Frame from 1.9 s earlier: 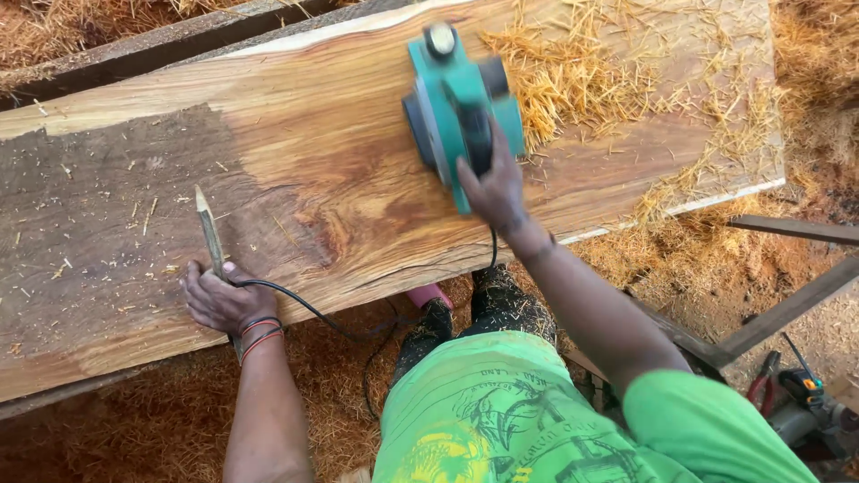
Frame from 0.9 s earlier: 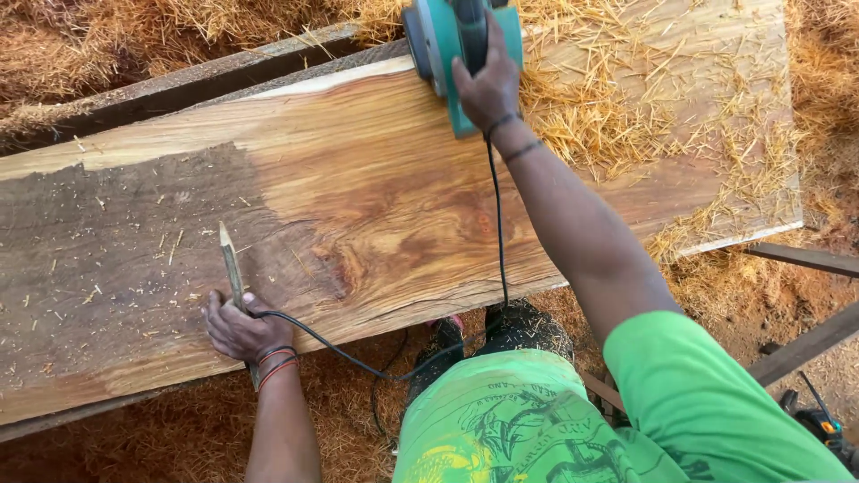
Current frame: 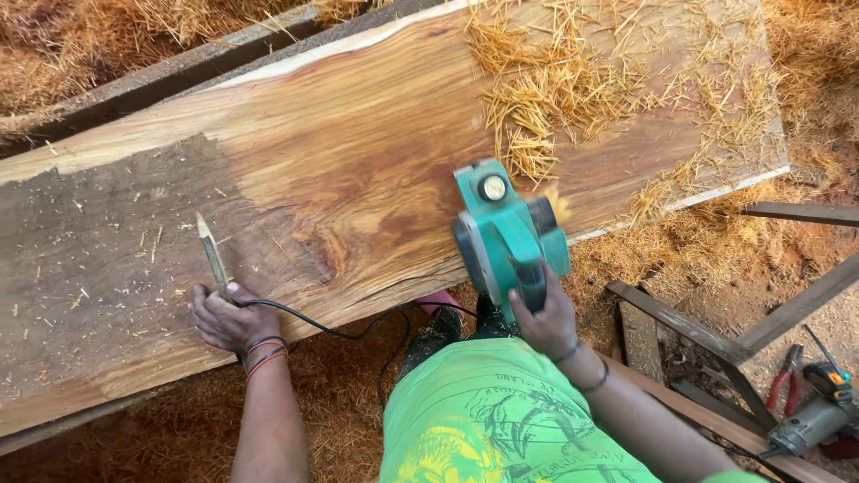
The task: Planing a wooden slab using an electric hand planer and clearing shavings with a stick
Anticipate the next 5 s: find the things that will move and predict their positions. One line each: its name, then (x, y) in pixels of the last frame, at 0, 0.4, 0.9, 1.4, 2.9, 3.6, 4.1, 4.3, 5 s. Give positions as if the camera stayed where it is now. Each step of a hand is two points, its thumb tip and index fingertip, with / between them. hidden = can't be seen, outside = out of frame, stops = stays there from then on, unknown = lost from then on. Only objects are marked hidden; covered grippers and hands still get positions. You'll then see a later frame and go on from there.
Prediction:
teal electric hand planer: (509, 240) (448, 57) (455, 52) (508, 174) (503, 128) (507, 100) (503, 105) (506, 104) (499, 110)
pointed wooden stick: (220, 282) (218, 283) (219, 286) (215, 281) (438, 225) (600, 68) (554, 95) (651, 64) (610, 84)
left hand: (225, 284)/(221, 293) (223, 285)/(220, 294) (219, 288)/(217, 294) (219, 285)/(216, 291) (448, 255)/(463, 233) (482, 144)/(449, 155) (479, 150)/(456, 170) stops
right hand: (509, 295)/(534, 257) (449, 96)/(478, 48) (456, 99)/(481, 53) (507, 216)/(533, 180) (448, 259)/(436, 249) (595, 69)/(594, 68) (545, 95)/(533, 100) (643, 79)/(637, 80) (599, 101)/(596, 105)

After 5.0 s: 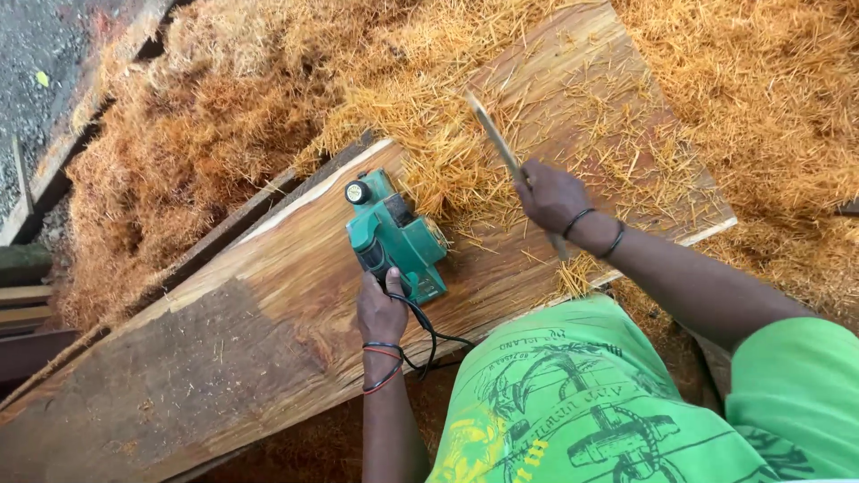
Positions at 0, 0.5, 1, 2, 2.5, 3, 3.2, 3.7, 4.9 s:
teal electric hand planer: (395, 239) (394, 243) (395, 244) (390, 237) (391, 245) (422, 291) (433, 354) (372, 261) (358, 322)
pointed wooden stick: (518, 174) (581, 82) (443, 151) (786, 91) (277, 414) (259, 408) (260, 380) (262, 385) (241, 401)
left hand: (393, 270)/(387, 283) (393, 274)/(384, 283) (394, 279)/(387, 285) (372, 290)/(356, 283) (295, 402)/(309, 421) (267, 406)/(265, 406) (266, 385)/(256, 381) (263, 372)/(252, 368) (247, 400)/(270, 386)
right hand: (508, 194)/(514, 192) (583, 100)/(596, 108) (468, 150)/(465, 150) (761, 118)/(765, 121) (402, 289)/(409, 254) (424, 333)/(436, 302) (441, 397)/(456, 364) (381, 297)/(391, 262) (356, 368)/(370, 329)

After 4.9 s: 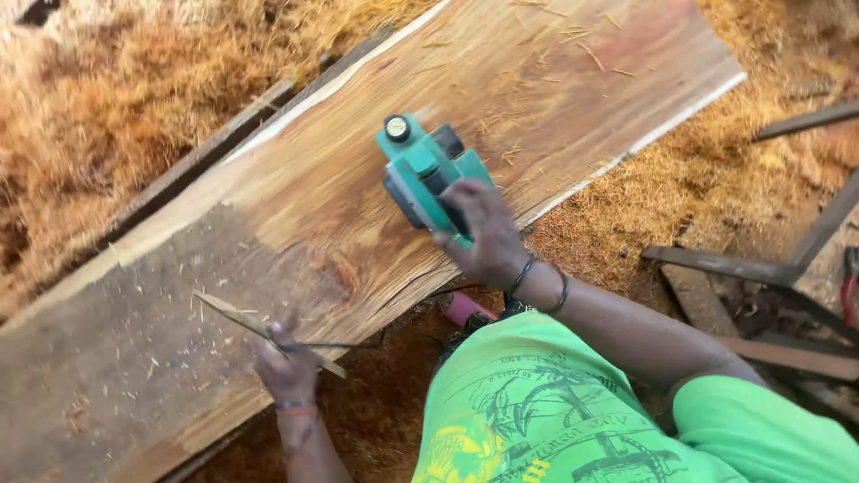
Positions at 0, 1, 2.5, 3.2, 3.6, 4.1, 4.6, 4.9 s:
teal electric hand planer: (435, 181) (450, 170) (425, 194) (436, 168) (430, 169) (422, 204) (492, 247) (448, 181)
pointed wooden stick: (266, 331) (577, 99) (471, 114) (491, 68) (403, 239) (250, 424) (245, 351) (249, 336)
left hand: (277, 324)/(296, 317) (439, 195)/(432, 217) (400, 241)/(404, 246) (420, 214)/(424, 226) (394, 251)/(401, 242) (251, 406)/(270, 408) (248, 340)/(244, 352) (249, 320)/(242, 332)
right hand: (432, 241)/(441, 199) (612, 105)/(587, 104) (469, 124)/(474, 128) (534, 88)/(521, 78) (462, 237)/(452, 228) (425, 234)/(428, 192) (504, 288)/(517, 256) (469, 225)/(477, 199)

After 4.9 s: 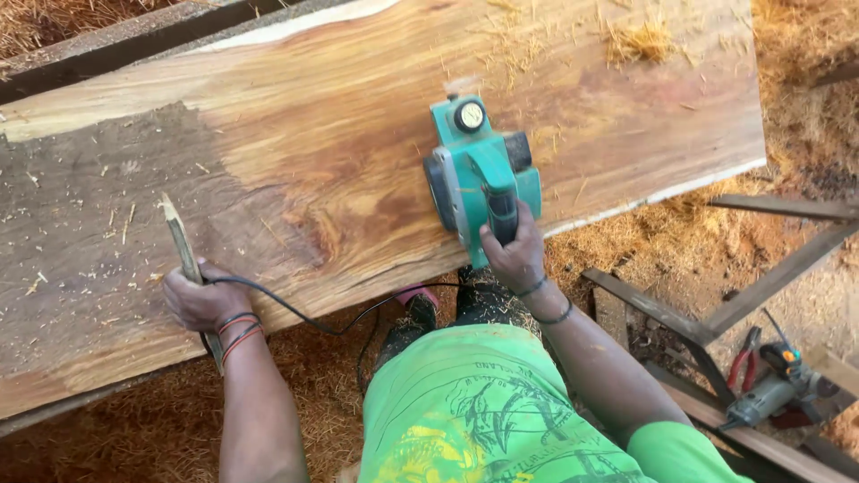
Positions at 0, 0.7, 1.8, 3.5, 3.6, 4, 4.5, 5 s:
teal electric hand planer: (482, 177) (419, 55) (450, 41) hidden (410, 79) (453, 233) (422, 160) (375, 52)
right hand: (485, 229)/(500, 203) (444, 35)/(432, 19) (449, 58)/(479, 16) unknown

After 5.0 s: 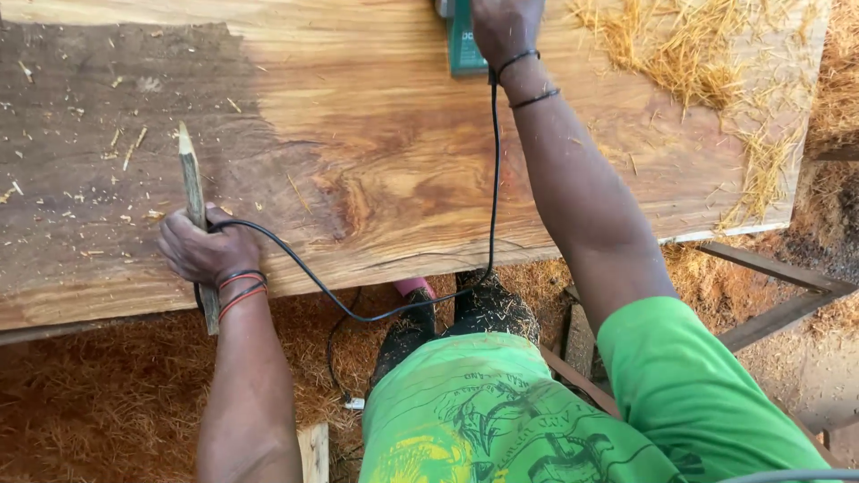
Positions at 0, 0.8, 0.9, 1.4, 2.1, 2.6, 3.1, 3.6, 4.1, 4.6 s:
teal electric hand planer: (464, 30) (484, 258) (481, 233) (464, 46) (503, 184) (504, 162) outside (515, 249) (507, 82) outside
right hand: (478, 3)/(500, 10) (477, 318)/(496, 292) (474, 290)/(493, 262) (461, 80)/(495, 37) (496, 238)/(525, 206) (496, 213)/(527, 182) outside (506, 300)/(522, 274) (496, 124)/(531, 88) outside

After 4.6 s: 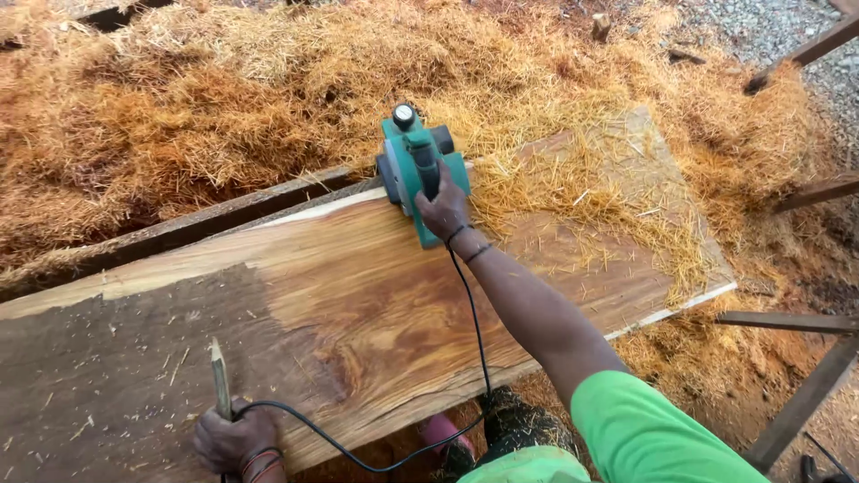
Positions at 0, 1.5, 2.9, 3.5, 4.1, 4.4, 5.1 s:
teal electric hand planer: (420, 170) (432, 200) (453, 245) (526, 383) (445, 206) (437, 210) (526, 358)
left hand: (230, 406)/(223, 418) (225, 407)/(214, 418) (216, 411)/(196, 423) (217, 402)/(200, 413) (225, 407)/(213, 417) (222, 408)/(212, 420) (225, 402)/(212, 413)
right hand: (419, 194)/(435, 160) (432, 202)/(445, 190) (457, 242)/(471, 233) (537, 446)/(556, 409) (445, 213)/(461, 192) (445, 212)/(462, 188) (538, 417)/(556, 380)

